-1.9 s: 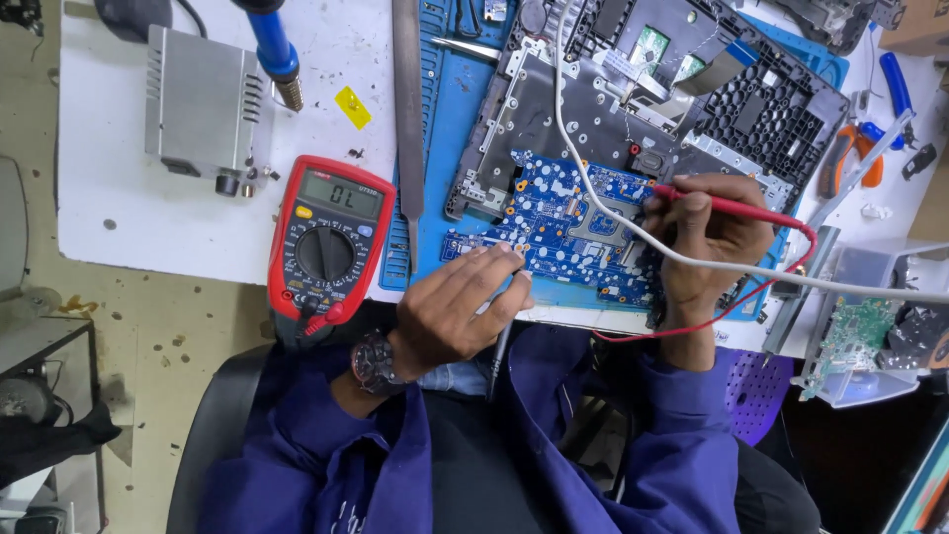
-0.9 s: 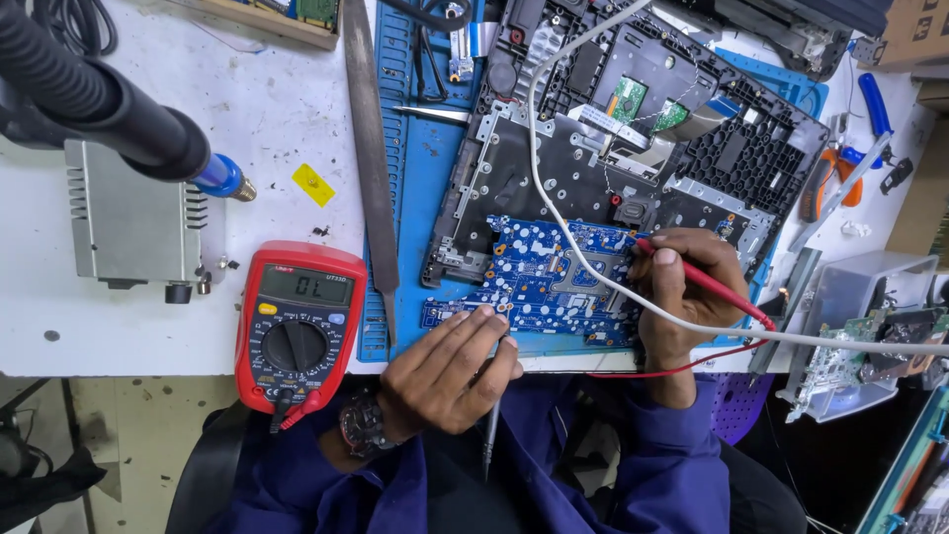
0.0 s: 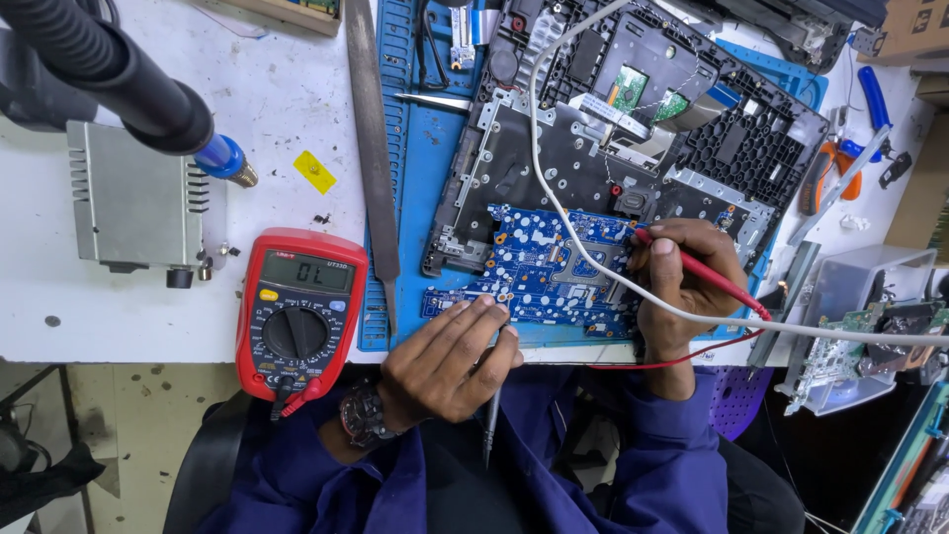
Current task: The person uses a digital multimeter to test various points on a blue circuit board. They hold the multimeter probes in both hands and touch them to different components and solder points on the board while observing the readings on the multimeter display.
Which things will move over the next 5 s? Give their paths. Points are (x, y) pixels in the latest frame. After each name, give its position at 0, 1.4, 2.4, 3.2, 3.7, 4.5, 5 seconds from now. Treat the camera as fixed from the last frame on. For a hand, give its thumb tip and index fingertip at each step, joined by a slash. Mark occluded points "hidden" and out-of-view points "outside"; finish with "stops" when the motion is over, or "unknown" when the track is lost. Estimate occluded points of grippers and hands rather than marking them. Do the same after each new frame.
red multimeter probe: (695, 267) (694, 269) (650, 271) stops
right hand: (669, 234)/(658, 229) (672, 237)/(663, 235) (619, 239)/(624, 230) stops

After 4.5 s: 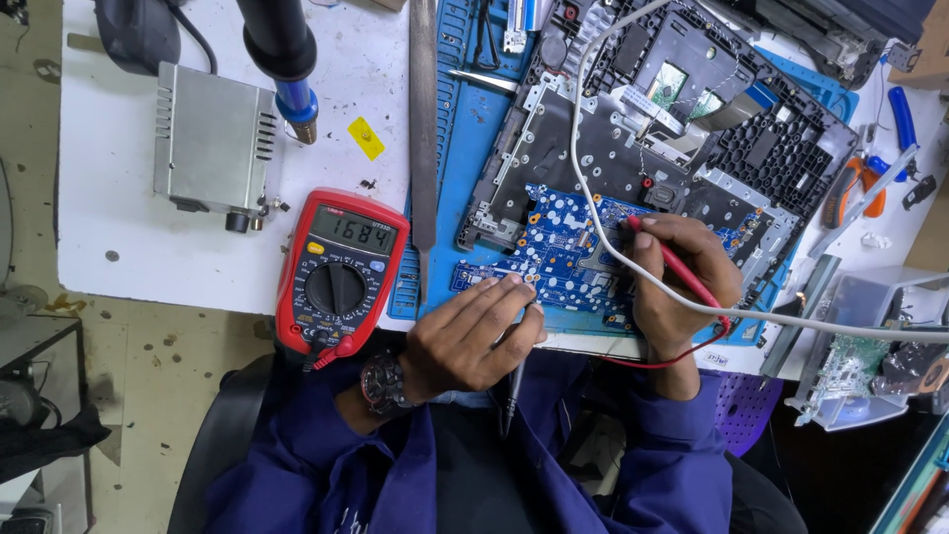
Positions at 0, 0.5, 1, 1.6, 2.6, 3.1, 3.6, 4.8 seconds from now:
black multimeter probe: (520, 363) (520, 362) (521, 362) (520, 363) (521, 362) (521, 362) hidden (561, 411)
left hand: (536, 320)/(545, 308) (538, 320)/(544, 308) (541, 321)/(547, 310) (539, 321)/(545, 309) (539, 320)/(546, 309) (541, 321)/(548, 309) (552, 339)/(550, 318) (571, 418)/(569, 402)

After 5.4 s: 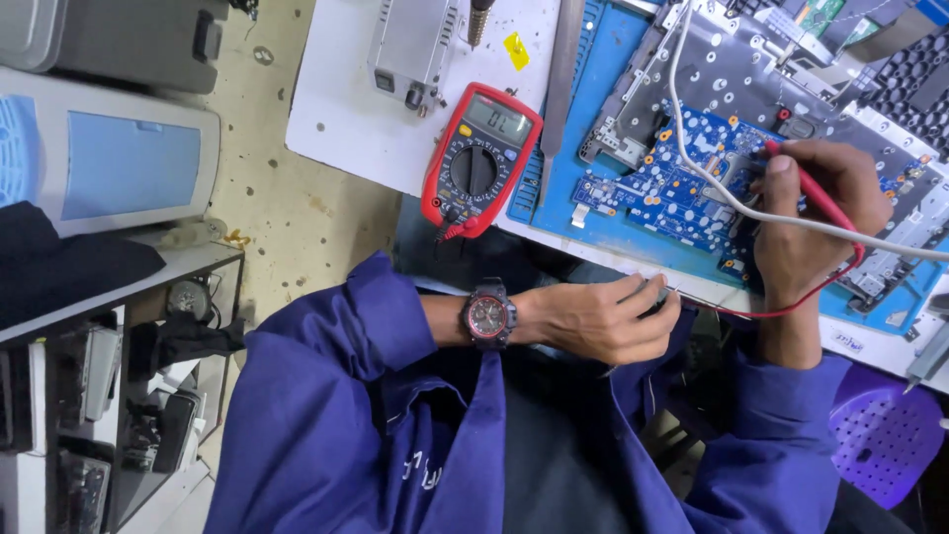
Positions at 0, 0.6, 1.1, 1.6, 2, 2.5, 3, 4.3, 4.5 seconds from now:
red multimeter probe: (813, 190) (818, 192) (818, 188) (811, 181) (814, 188) (813, 194) (843, 221) (899, 271) (886, 277)
black multimeter probe: (652, 307) (613, 281) (605, 276) (597, 270) (591, 266) (597, 266) stops
left hand: (657, 328)/(662, 318) (640, 256)/(644, 250) (640, 259)/(634, 244) (641, 262)/(638, 237) (635, 245)/(647, 211) (634, 239)/(651, 211) (631, 238)/(647, 214) (632, 234)/(654, 213) (640, 235)/(653, 212)
right hand: (787, 149)/(792, 150) (789, 152)/(791, 148) (790, 152)/(793, 148) (791, 155)/(786, 152) (790, 151)/(797, 150) (788, 155)/(790, 151) (818, 176)/(853, 182) (855, 243)/(862, 242) (843, 248)/(862, 256)

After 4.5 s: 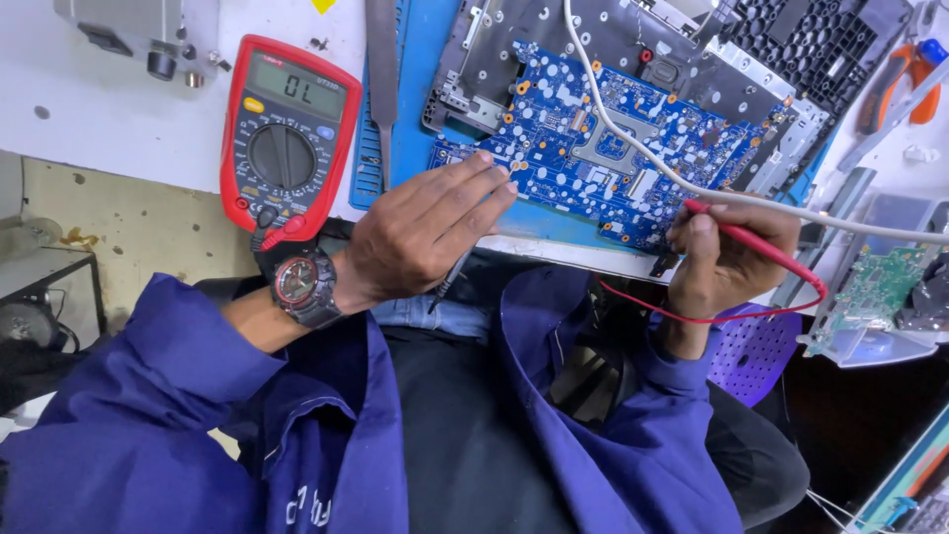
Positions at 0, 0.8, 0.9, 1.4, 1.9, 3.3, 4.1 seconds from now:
red multimeter probe: (749, 237) (678, 250) stops
right hand: (709, 209)/(728, 216) (639, 222)/(645, 224) stops

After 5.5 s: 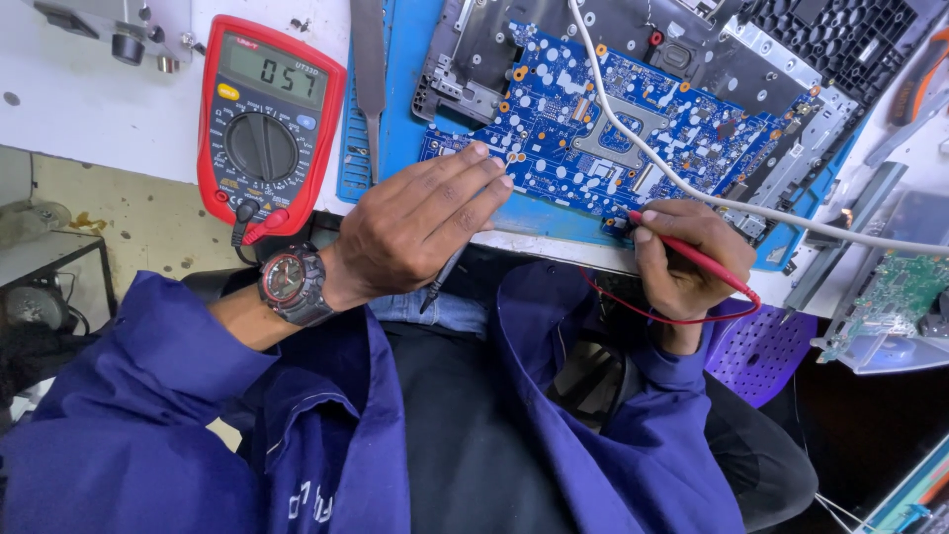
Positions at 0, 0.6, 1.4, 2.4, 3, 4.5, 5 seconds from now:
red multimeter probe: (688, 251) (688, 250) (705, 239) (698, 254) (668, 246) (663, 206) (663, 206)
black multimeter probe: (455, 255) (454, 260) (470, 274) hidden hidden hidden hidden
left hand: (497, 211)/(510, 181) (485, 210)/(510, 185) (491, 239)/(508, 204) (491, 213)/(505, 189) (501, 202)/(508, 182) (485, 209)/(502, 187) (487, 207)/(499, 186)
right hand: (645, 221)/(650, 222) (645, 221)/(651, 220) (651, 206)/(666, 207) (661, 216)/(676, 226) (637, 207)/(658, 204) (640, 167)/(655, 172) (638, 166)/(656, 173)

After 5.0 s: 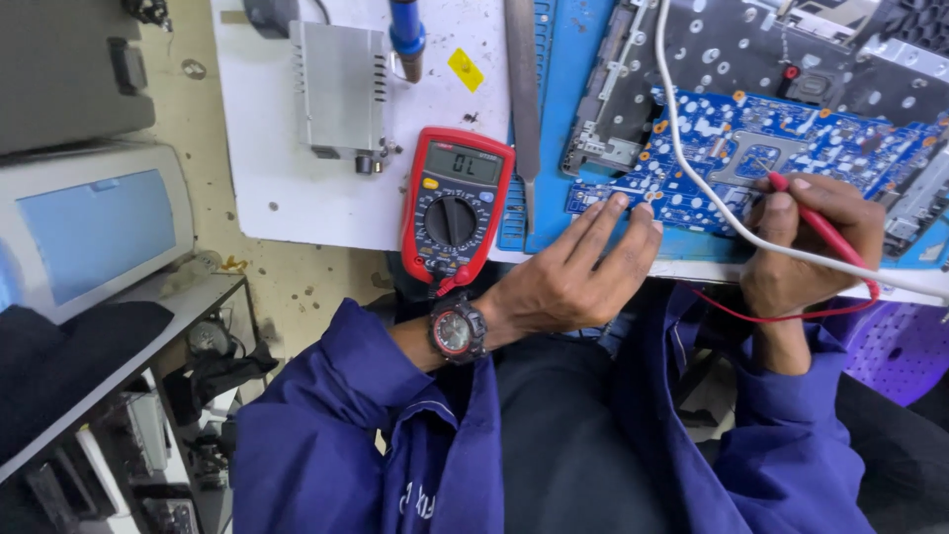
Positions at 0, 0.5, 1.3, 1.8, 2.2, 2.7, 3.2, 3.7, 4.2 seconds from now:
left hand: (648, 246)/(657, 227) (639, 267)/(654, 230) (639, 264)/(651, 230) (638, 263)/(650, 229) (638, 264)/(650, 231) (639, 263)/(653, 230) (636, 267)/(653, 232) (640, 274)/(666, 238) (650, 256)/(671, 228)

